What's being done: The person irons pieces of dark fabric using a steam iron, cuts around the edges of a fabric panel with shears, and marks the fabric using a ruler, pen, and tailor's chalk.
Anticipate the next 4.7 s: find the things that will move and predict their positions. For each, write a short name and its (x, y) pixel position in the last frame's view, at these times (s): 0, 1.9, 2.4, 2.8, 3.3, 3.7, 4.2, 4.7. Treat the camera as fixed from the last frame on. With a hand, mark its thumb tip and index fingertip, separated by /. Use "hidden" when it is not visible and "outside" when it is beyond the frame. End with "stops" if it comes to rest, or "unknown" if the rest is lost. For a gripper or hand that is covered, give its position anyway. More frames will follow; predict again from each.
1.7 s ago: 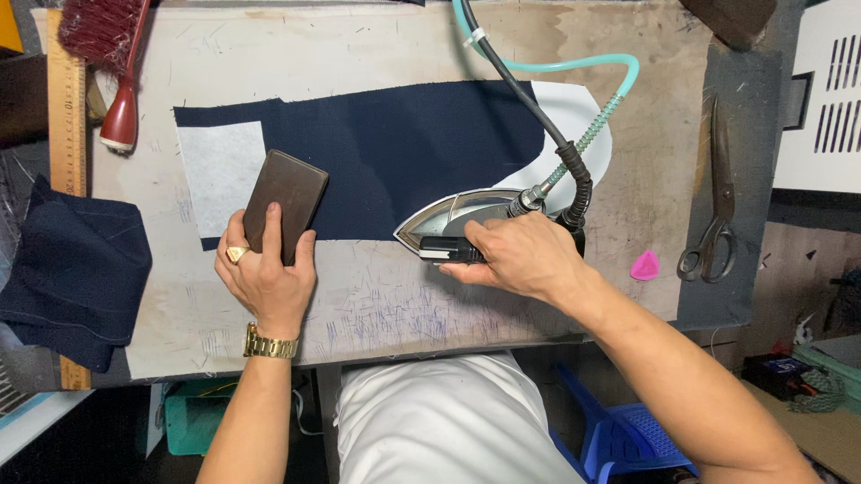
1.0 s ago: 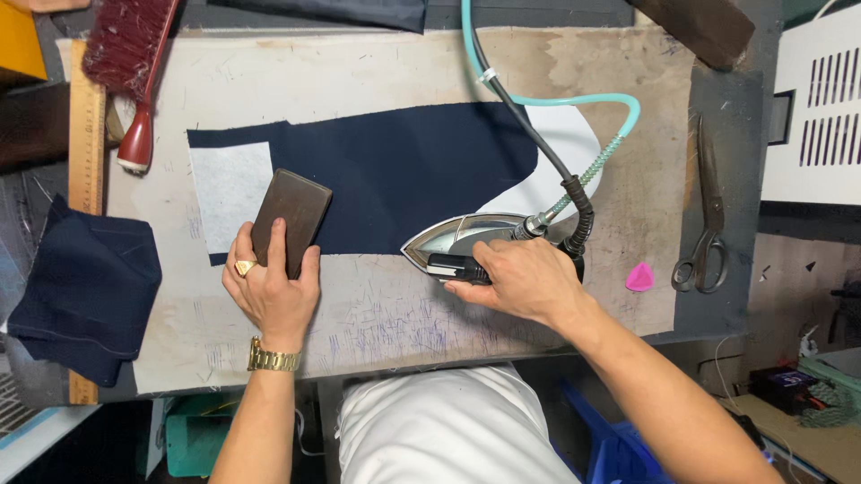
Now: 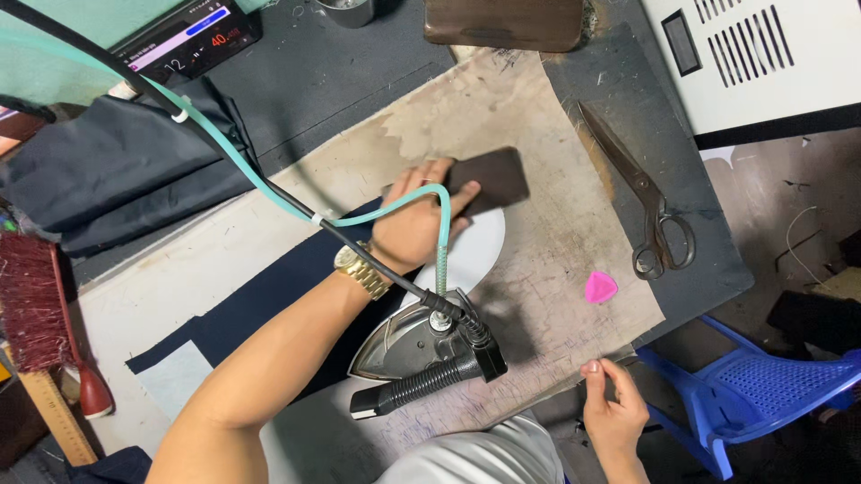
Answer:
dark rectangular pressing block: (482, 181) (128, 289) stops
large tailor's shears: (644, 195) (644, 195) (644, 195) (644, 195) (635, 191) (590, 134) (600, 166) (600, 166)
left hand: (466, 227)/(473, 188) (243, 349)/(207, 330) unknown

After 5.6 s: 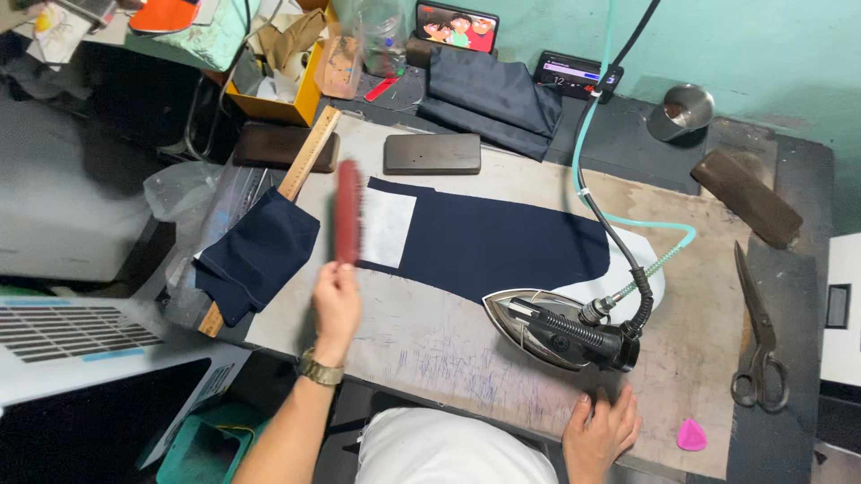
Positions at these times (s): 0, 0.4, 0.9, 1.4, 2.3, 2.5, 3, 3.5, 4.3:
dark rectangular pressing block: (432, 153) (432, 153) (432, 153) (432, 153) (432, 153) (439, 153) (452, 221) (392, 238) (410, 258)
red hand brush: (348, 218) (362, 213) (444, 262) (449, 227) (372, 122) (354, 158) stops
left hand: (346, 266)/(349, 267) (361, 264)/(362, 262) (410, 299)/(415, 304) (409, 258)/(403, 249) (363, 160)/(369, 144) (414, 174)/(416, 145) (439, 245)/(447, 215) (395, 269)/(390, 241) (421, 279)/(410, 259)
right hand: (584, 400)/(596, 396) (581, 398)/(594, 390) (582, 396)/(596, 388) (582, 396)/(597, 389) (584, 391)/(599, 385) (582, 390)/(596, 387) (581, 389)/(593, 387) (587, 394)/(602, 391) (513, 327)/(548, 318)

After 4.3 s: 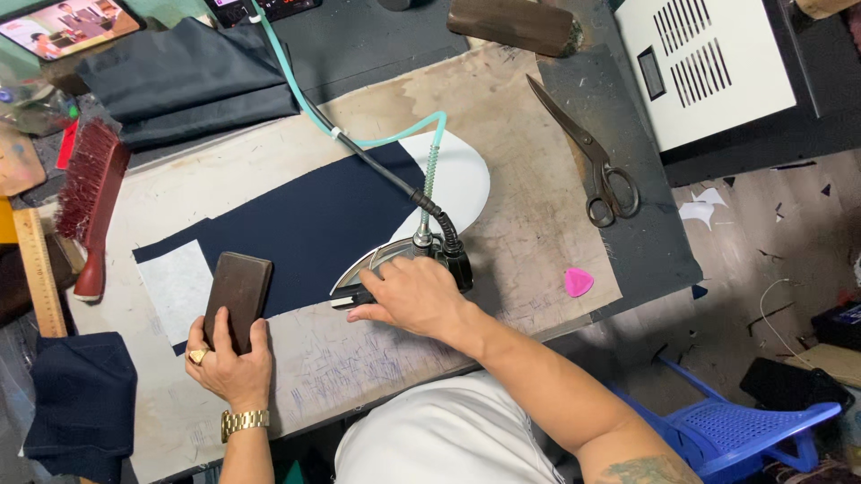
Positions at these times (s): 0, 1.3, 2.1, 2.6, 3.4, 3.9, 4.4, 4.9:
steam iron: (401, 272) (413, 299) (479, 311) (305, 243) (250, 287) (194, 284) (181, 313) (181, 243)
dark rectangular pressing block: (237, 301) (254, 290) (224, 324) (172, 397) (160, 404) (166, 424) (174, 425) (167, 429)
left hand: (256, 318)/(224, 311) (270, 314)/(240, 299) (250, 339)/(212, 335) (192, 407)/(157, 415) (170, 418)/(147, 426) (179, 433)/(154, 448) (189, 435)/(161, 448) (184, 438)/(157, 452)
right hand: (349, 319)/(381, 284) (370, 351)/(402, 321) (458, 324)/(467, 292) (247, 270)/(282, 245) (194, 325)/(217, 296) (128, 313)/(159, 286) (105, 362)/(151, 323) (97, 253)/(146, 232)

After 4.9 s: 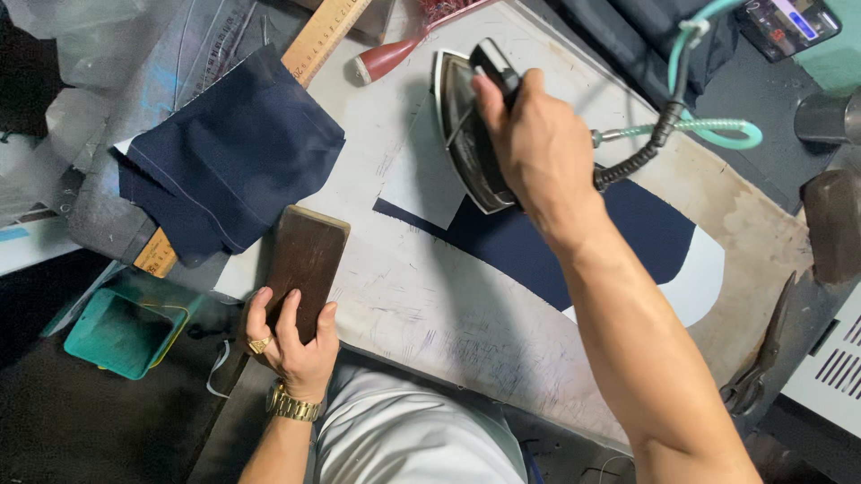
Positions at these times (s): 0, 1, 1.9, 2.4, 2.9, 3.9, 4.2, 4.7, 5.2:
steam iron: (491, 128) (507, 241) (713, 270) (625, 315) (715, 300) (777, 317) (776, 300) (810, 313) (814, 334)
dark rectangular pressing block: (304, 272) (303, 269) (310, 269) (313, 271) (344, 280) (503, 191) (563, 100) (576, 57) (576, 57)
navy sleeve panel with white interfacing: (525, 242) (525, 242) (525, 242) (525, 242) (525, 242) (525, 242) (525, 242) (610, 254) (383, 333)
left hand: (331, 305)/(294, 294) (344, 308)/(304, 295) (342, 299)/(316, 298) (346, 302)/(317, 301) (378, 314)/(356, 307) (523, 237)/(526, 203) (572, 144)/(591, 108) (419, 168)/(395, 196) (154, 378)/(142, 373)
right hand: (478, 84)/(522, 109) (470, 259)/(519, 256) (749, 239)/(748, 264) (606, 353)/(633, 336) (733, 276)/(738, 294) (820, 297)/(809, 324) (819, 276)/(813, 305) (820, 266)/(833, 270) (342, 183)/(354, 155)

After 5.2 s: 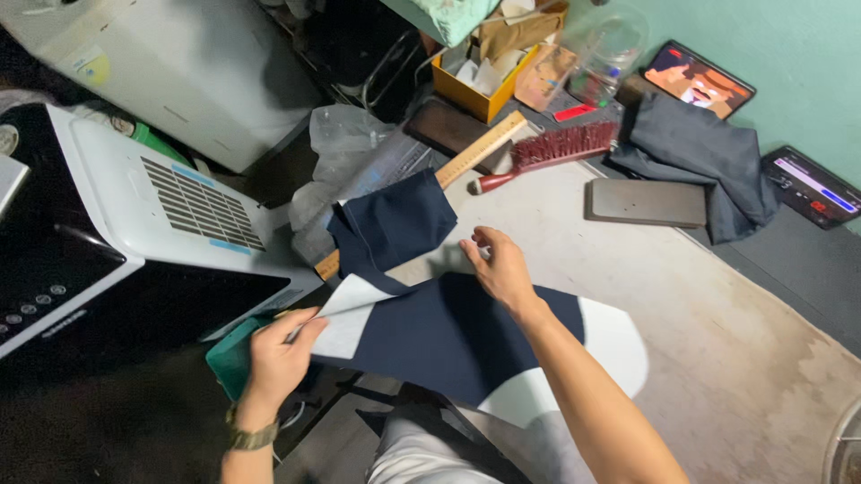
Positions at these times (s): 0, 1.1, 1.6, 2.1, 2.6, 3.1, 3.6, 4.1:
navy sleeve panel with white interfacing: (464, 343) (419, 209) stops
navy sleeve panel with chalk lines: (393, 226) (617, 404) (665, 394) outside (679, 371) (746, 367) (607, 375) (581, 353)
left hand: (325, 320)/(322, 312) (612, 323)/(624, 315) (685, 338)/(691, 336) outside outside outside (502, 269)/(506, 282) (627, 420)/(657, 400)
right hand: (463, 243)/(474, 232) (709, 443)/(713, 444) (722, 364)/(710, 364) outside outside (753, 465)/(766, 463) outside (691, 433)/(704, 422)

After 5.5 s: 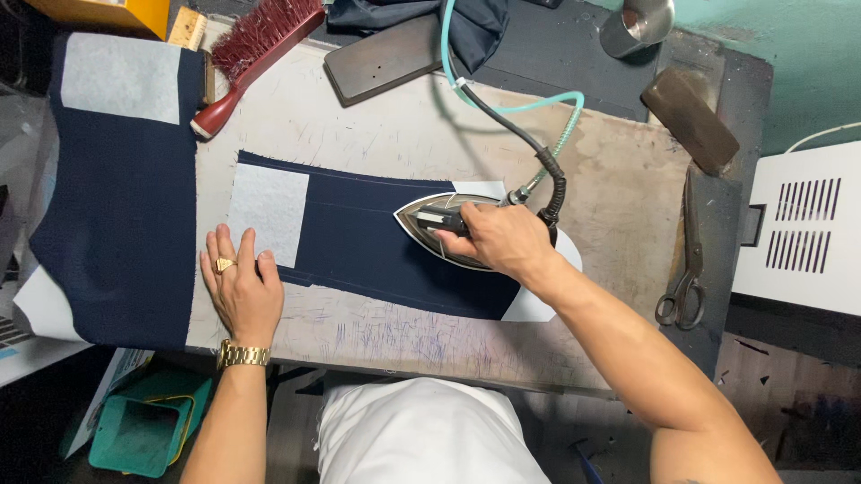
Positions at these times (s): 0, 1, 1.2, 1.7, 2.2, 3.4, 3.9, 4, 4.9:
steam iron: (464, 229) (494, 187) (495, 185) (495, 187) (504, 188) stops
navy sleeve panel with white interfacing: (118, 195) (118, 195) (118, 195) (118, 195) (152, 202) (187, 283) (280, 265) (282, 262) (298, 269)
wooden ruler: (187, 28) (187, 28) (187, 28) (187, 28) (187, 28) (187, 28) (187, 28) (187, 28) (96, 172)
left hand: (266, 253)/(251, 231) (246, 249)/(244, 236) (246, 252)/(243, 238) (215, 270)/(208, 254) (9, 315)/(2, 312) (257, 390)/(264, 375) (323, 344)/(326, 330) (322, 333)/(322, 314) (38, 313)/(29, 323)
right hand: (444, 240)/(477, 227) (477, 206)/(521, 184) (481, 203)/(515, 182) (484, 191)/(495, 162) (261, 310)/(267, 314) (291, 345)/(310, 305) (428, 318)/(438, 296) (434, 322)/(449, 296) (446, 319)/(470, 297)

